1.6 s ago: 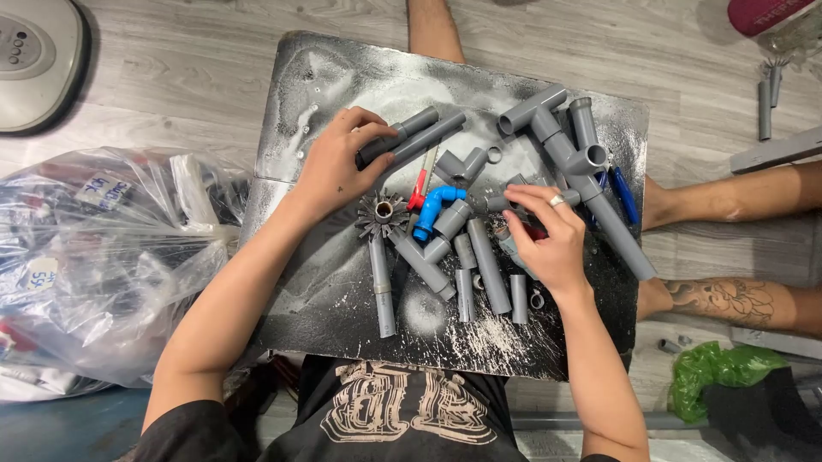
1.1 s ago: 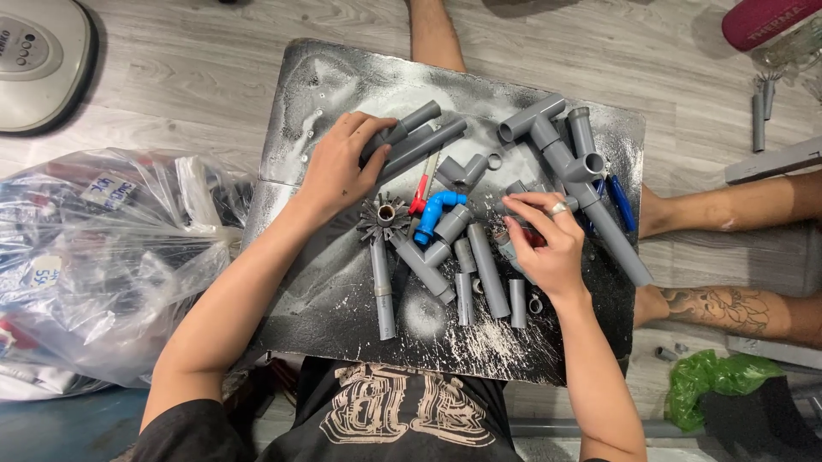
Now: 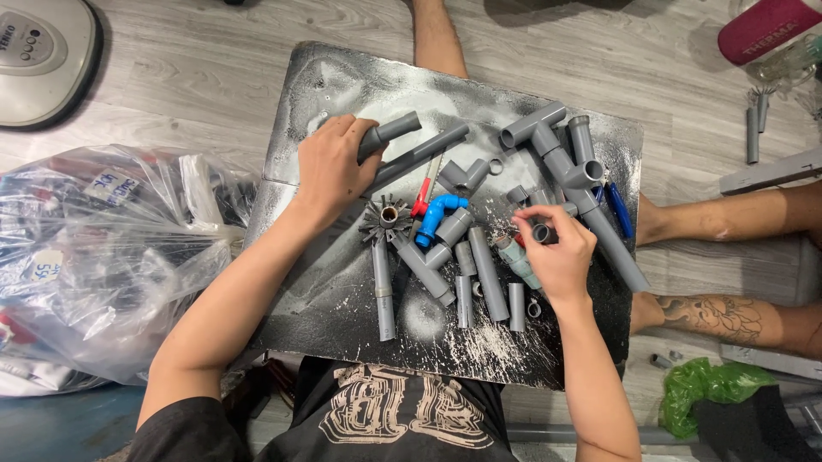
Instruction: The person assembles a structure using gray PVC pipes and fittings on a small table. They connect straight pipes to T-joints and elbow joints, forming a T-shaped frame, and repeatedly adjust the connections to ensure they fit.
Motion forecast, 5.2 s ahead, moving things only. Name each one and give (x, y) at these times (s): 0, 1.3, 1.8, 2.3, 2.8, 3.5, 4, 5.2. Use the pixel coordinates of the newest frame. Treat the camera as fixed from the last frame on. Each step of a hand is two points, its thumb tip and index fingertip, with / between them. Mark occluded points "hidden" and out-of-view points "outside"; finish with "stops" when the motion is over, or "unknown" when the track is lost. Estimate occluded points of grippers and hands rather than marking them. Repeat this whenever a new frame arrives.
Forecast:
gray pipe with coupling sleeve: (375, 137) (372, 144) (391, 121) (408, 141) (445, 205) (475, 251) (488, 262) (560, 209)
short gray pipe with frayed end: (533, 231) (526, 230) (510, 221) stops
left hand: (377, 149)/(374, 125) (365, 149)/(367, 134) (394, 136)/(392, 105) (404, 152)/(410, 121) (428, 194)/(456, 187) (467, 247)/(484, 241) (463, 265)/(484, 249) (393, 145)/(403, 113)
right hand: (520, 218)/(525, 217) (516, 214)/(515, 206) (517, 225)/(500, 209) (514, 224)/(500, 217) (502, 237)/(520, 201) (489, 264)/(491, 237) (488, 274)/(491, 251) (572, 206)/(585, 192)

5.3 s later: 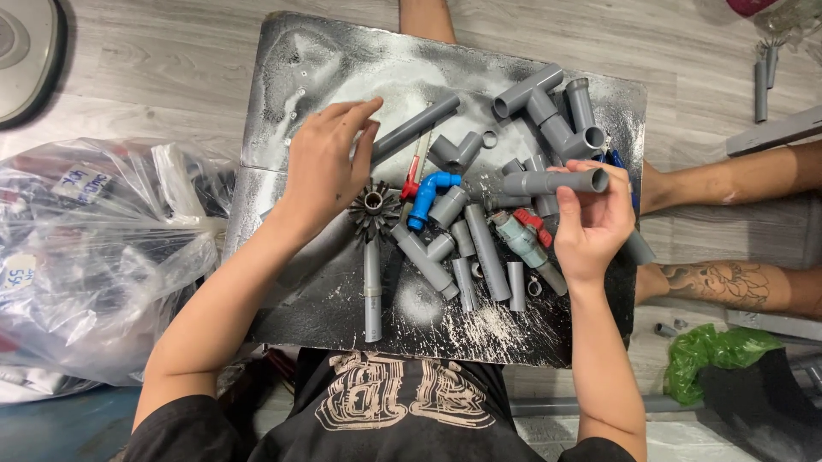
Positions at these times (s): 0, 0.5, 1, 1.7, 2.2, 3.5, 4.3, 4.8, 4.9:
gray pipe with coupling sleeve: (552, 184) (531, 171) (544, 173) (513, 229) (503, 219) (491, 221) (523, 180) (509, 191) (507, 191)
left hand: (372, 124)/(380, 101) (369, 143)/(370, 123) (388, 137)/(390, 125) (449, 221)/(453, 216) (449, 225)/(443, 229) (451, 240)/(424, 232) (370, 129)/(374, 175) (379, 126)/(376, 119) (378, 124)/(378, 120)
right hand: (562, 181)/(574, 166) (519, 175)/(529, 156) (524, 183)/(548, 160) (495, 249)/(527, 222) (498, 213)/(509, 200) (481, 229)/(488, 204) (517, 189)/(534, 170) (504, 199)/(508, 179) (506, 199)/(507, 180)

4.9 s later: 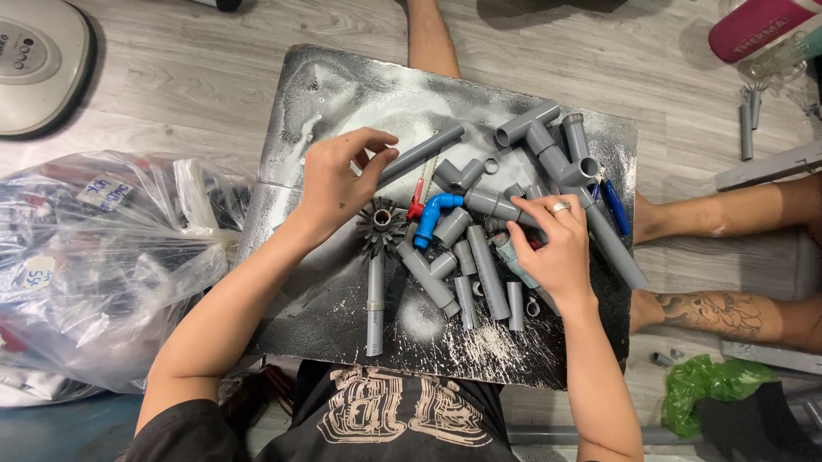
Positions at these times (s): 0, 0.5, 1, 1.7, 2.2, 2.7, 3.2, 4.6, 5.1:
gray pipe with coupling sleeve: (511, 212) (510, 212) (509, 212) (508, 212) (515, 208) (520, 200) (549, 214) (513, 205) (513, 204)
gray pipe piece with wide splayed spikes: (381, 223) (381, 223) (381, 223) (381, 223) (381, 223) (381, 223) hidden (374, 197) (420, 247)
left hand: (394, 146)/(394, 142) (366, 144)/(368, 127) (383, 147)/(379, 157) (387, 161)/(386, 159) (401, 180)/(400, 177) (398, 169)/(404, 186) (435, 211)/(443, 207) (365, 130)/(389, 153) (412, 184)/(434, 211)
right hand: (510, 220)/(512, 202) (510, 220)/(510, 202) (511, 219)/(513, 199) (510, 222)/(525, 196) (510, 214)/(525, 195) (513, 213)/(529, 191) (538, 217)/(555, 204) (510, 218)/(518, 201) (454, 282)/(448, 257)

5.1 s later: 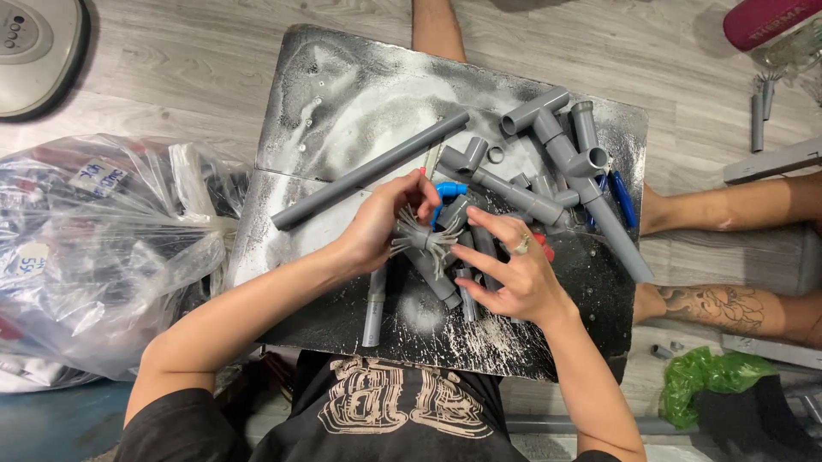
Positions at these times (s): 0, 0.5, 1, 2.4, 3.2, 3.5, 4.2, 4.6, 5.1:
gray pipe piece with wide splayed spikes: (421, 236) (450, 230) (463, 212) (360, 117) (372, 125) (372, 118) stops
left hand: (415, 172)/(436, 200) (430, 244)/(449, 205) (451, 197)/(469, 192) (369, 119)/(366, 89) (383, 126)/(389, 95) (386, 124)/(373, 72) (383, 134)/(373, 81) (397, 140)/(374, 75) (390, 134)/(374, 81)
right hand: (455, 272)/(450, 247) (468, 265)/(475, 240) (474, 250)/(484, 228) (519, 226)/(534, 243) (500, 235)/(511, 267) (502, 243)/(515, 262) (531, 230)/(540, 248) (571, 201)/(593, 194) (586, 199)/(598, 185)

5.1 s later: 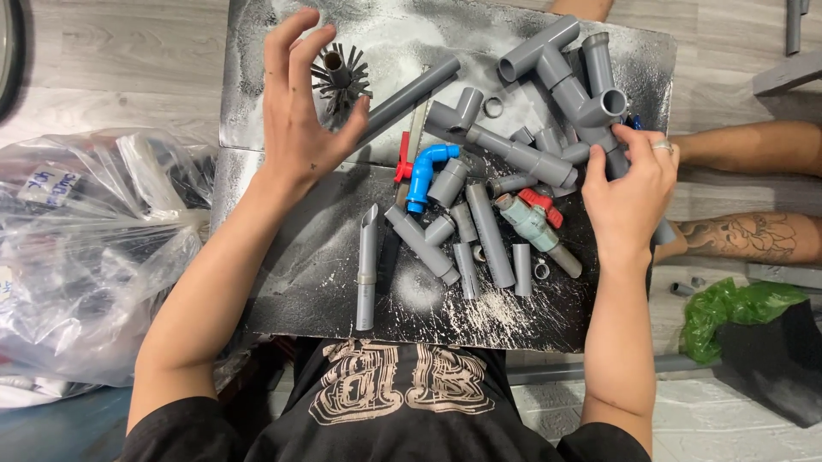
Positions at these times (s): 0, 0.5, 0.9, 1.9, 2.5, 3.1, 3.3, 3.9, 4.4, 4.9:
gray pipe assembly with two T-joints: (590, 122) (596, 115) (621, 111) (494, 222) (507, 209) (636, 150) (603, 148) (570, 172) (708, 147) (722, 143)
gray pipe with slanted tip: (367, 268) (367, 268) (367, 268) (367, 268) (367, 268) (367, 268) (365, 270) (372, 219) (363, 226) (363, 226)
left hand: (364, 94)/(332, 30) (359, 94)/(332, 30) (364, 97)/(339, 35) (417, 213)/(446, 206) (428, 162)/(459, 153) (392, 251)/(347, 195) (373, 267)/(349, 216) (386, 196)/(380, 169) (388, 126)/(404, 119) (561, 82)/(615, 69)
right hand: (599, 151)/(613, 133) (612, 150)/(626, 132) (622, 147)/(643, 119) (517, 212)/(499, 186) (507, 204)/(517, 174) (617, 153)/(655, 140) (579, 155)/(605, 143) (540, 179)/(579, 163) (670, 145)/(697, 152) (683, 156)/(715, 145)

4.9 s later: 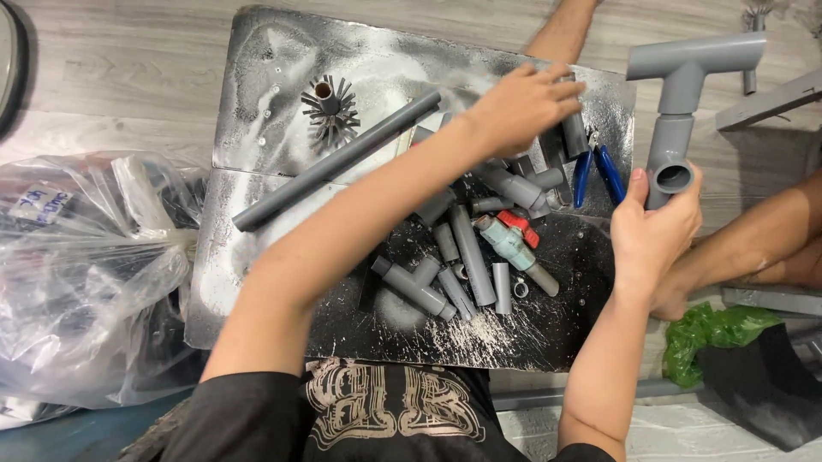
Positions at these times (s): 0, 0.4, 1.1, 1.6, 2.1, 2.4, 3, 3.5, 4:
gray pipe assembly with two T-joints: (668, 167) (664, 166) (567, 192) (540, 205) (497, 219) (494, 221) (653, 180) (686, 188) (669, 184)
gray pipe with collared end: (573, 122) (549, 120) (396, 98) (294, 135) (485, 77) (557, 54) (653, 25) (735, 20) (681, 23)
left hand: (527, 112)/(575, 100) (521, 97)/(543, 96) (430, 102)/(438, 63) (422, 127)/(438, 79) (467, 138)/(440, 78) (459, 118)/(433, 81) (426, 158)/(424, 158) (430, 197)/(436, 185) (465, 221)/(466, 196)
right hand: (639, 179)/(666, 168) (635, 177)/(655, 167) (536, 207)/(562, 168) (519, 221)/(535, 170) (479, 237)/(490, 186) (476, 240)/(487, 185) (644, 194)/(650, 153) (676, 213)/(692, 159) (660, 211)/(668, 155)

